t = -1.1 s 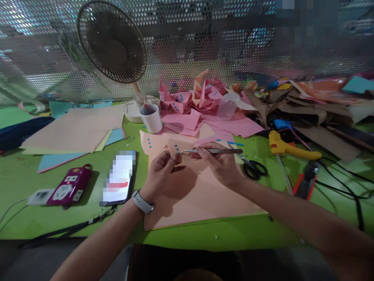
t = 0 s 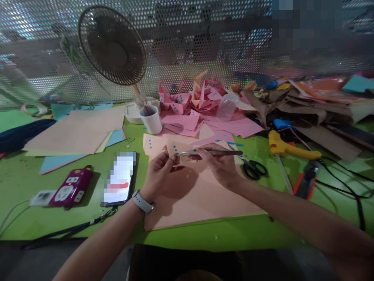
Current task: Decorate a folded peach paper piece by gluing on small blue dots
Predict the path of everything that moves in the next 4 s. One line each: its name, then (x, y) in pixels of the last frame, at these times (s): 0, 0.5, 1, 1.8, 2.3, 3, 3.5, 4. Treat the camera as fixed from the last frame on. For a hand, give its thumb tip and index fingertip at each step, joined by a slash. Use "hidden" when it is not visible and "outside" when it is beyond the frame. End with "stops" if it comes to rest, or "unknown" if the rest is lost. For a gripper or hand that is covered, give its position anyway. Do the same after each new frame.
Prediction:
folded peach paper with blue dots: (167, 143) (171, 146) (169, 150) (169, 152) (161, 149) (164, 150) stops
metal tweezers: (212, 153) (209, 151) (205, 154) (214, 152) (212, 148) (193, 147) (249, 130) hidden
left hand: (180, 155)/(181, 157) (182, 158)/(185, 160) (184, 161)/(181, 165) (186, 164)/(186, 165) (182, 162)/(181, 154) stops
right hand: (199, 149)/(197, 151) (192, 155)/(191, 143) (190, 160)/(188, 148) (199, 149)/(194, 140) (194, 151)/(192, 134) (184, 144)/(178, 141) (217, 126)/(211, 120) unknown

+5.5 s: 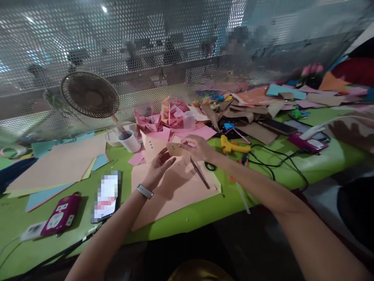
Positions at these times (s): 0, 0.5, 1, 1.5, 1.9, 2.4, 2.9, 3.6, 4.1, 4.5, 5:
folded peach paper with blue dots: (164, 145) (161, 151) (153, 152) (148, 154) (148, 155) (149, 155) (148, 155) (149, 155) (149, 155) (147, 155) (141, 154)
yellow hot glue gun: (230, 146) (229, 146) (235, 128) (184, 157) (186, 160) (183, 162) (183, 162) (183, 162) (184, 163) (198, 157) (226, 136)
left hand: (175, 159)/(172, 149) (171, 159)/(170, 157) (165, 161)/(165, 158) (159, 161)/(160, 159) (160, 162)/(161, 157) (160, 162)/(162, 158) (160, 162)/(162, 157) (161, 162)/(163, 158) (161, 162)/(163, 159) (160, 161)/(161, 157) (155, 159)/(156, 154)
right hand: (178, 146)/(180, 148) (239, 152)/(231, 141) (237, 140)/(236, 132) (178, 165)/(178, 161) (179, 167)/(181, 165) (179, 169)/(180, 167) (179, 169)/(180, 166) (178, 168)/(179, 166) (179, 168)/(178, 165) (186, 161)/(187, 158) (226, 141)/(226, 135)

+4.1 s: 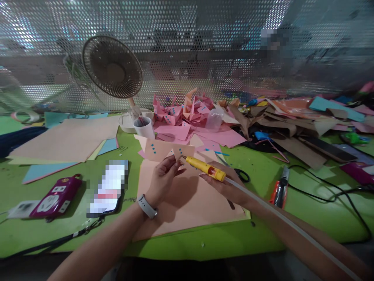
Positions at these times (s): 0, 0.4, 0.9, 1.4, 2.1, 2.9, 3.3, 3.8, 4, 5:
folded peach paper with blue dots: (168, 150) (166, 149) (158, 146) (145, 141) (139, 140) (141, 141) (144, 141) (143, 142) (144, 142) (145, 140)
metal tweezers: (230, 203) (230, 203) (230, 203) (230, 203) (218, 182) (187, 171) (190, 155) (185, 143) (187, 148) (187, 167)
yellow hot glue gun: (206, 168) (230, 166) (259, 146) (259, 150) (260, 156) stops
left hand: (182, 162)/(183, 158) (180, 161)/(181, 156) (175, 156)/(175, 151) (163, 150)/(160, 145) (158, 148)/(157, 143) (157, 148)/(157, 144) (158, 148)/(158, 145) (159, 149)/(158, 147) (159, 150)/(158, 147) (164, 154)/(163, 149)
right hand: (202, 175)/(200, 170) (217, 169)/(219, 165) (265, 152)/(265, 145) unknown

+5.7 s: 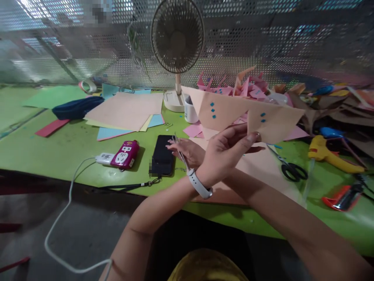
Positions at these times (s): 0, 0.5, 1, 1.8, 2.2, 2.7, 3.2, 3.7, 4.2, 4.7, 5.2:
folded peach paper with blue dots: (241, 112) (222, 120) (216, 120) (209, 118) (209, 119) (209, 119) (211, 120) (210, 119) (210, 120) (216, 123) (222, 127)
metal tweezers: (182, 155) (287, 139) (279, 135) (250, 138) (247, 139) (245, 141) (248, 138) (247, 139) (247, 139) (276, 134) (272, 135)
left hand: (264, 135)/(259, 128) (239, 134)/(233, 132) (226, 130)/(223, 128) (221, 128)/(218, 125) (222, 128)/(219, 125) (222, 128)/(219, 126) (223, 128)/(218, 127) (224, 129)/(219, 126) (222, 129)/(219, 126) (230, 134)/(227, 131) (237, 138)/(231, 136)
right hand: (173, 152)/(170, 150) (261, 132)/(251, 139) (257, 134)/(255, 139) (234, 135)/(232, 140) (232, 138)/(229, 142) (231, 140)/(228, 143) (233, 138)/(230, 142) (233, 139)/(230, 142) (233, 138)/(230, 142) (258, 127)/(249, 132) (258, 126)/(250, 132)

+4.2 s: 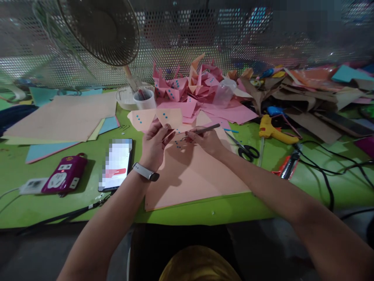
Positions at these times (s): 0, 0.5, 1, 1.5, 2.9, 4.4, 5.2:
folded peach paper with blue dots: (155, 118) (161, 120) (168, 124) stops
metal tweezers: (201, 131) (217, 123) stops
left hand: (170, 125)/(167, 123) (178, 130)/(176, 127) (184, 134)/(180, 132) (184, 135)/(182, 134) (184, 135)/(180, 135) (186, 134)/(183, 136) (186, 134)/(183, 136)
right hand: (186, 133)/(187, 136) (199, 118)/(196, 125) (200, 117)/(198, 124) (201, 119)/(197, 124) (201, 120)/(196, 126) (205, 118)/(202, 120) (201, 120)/(199, 123)

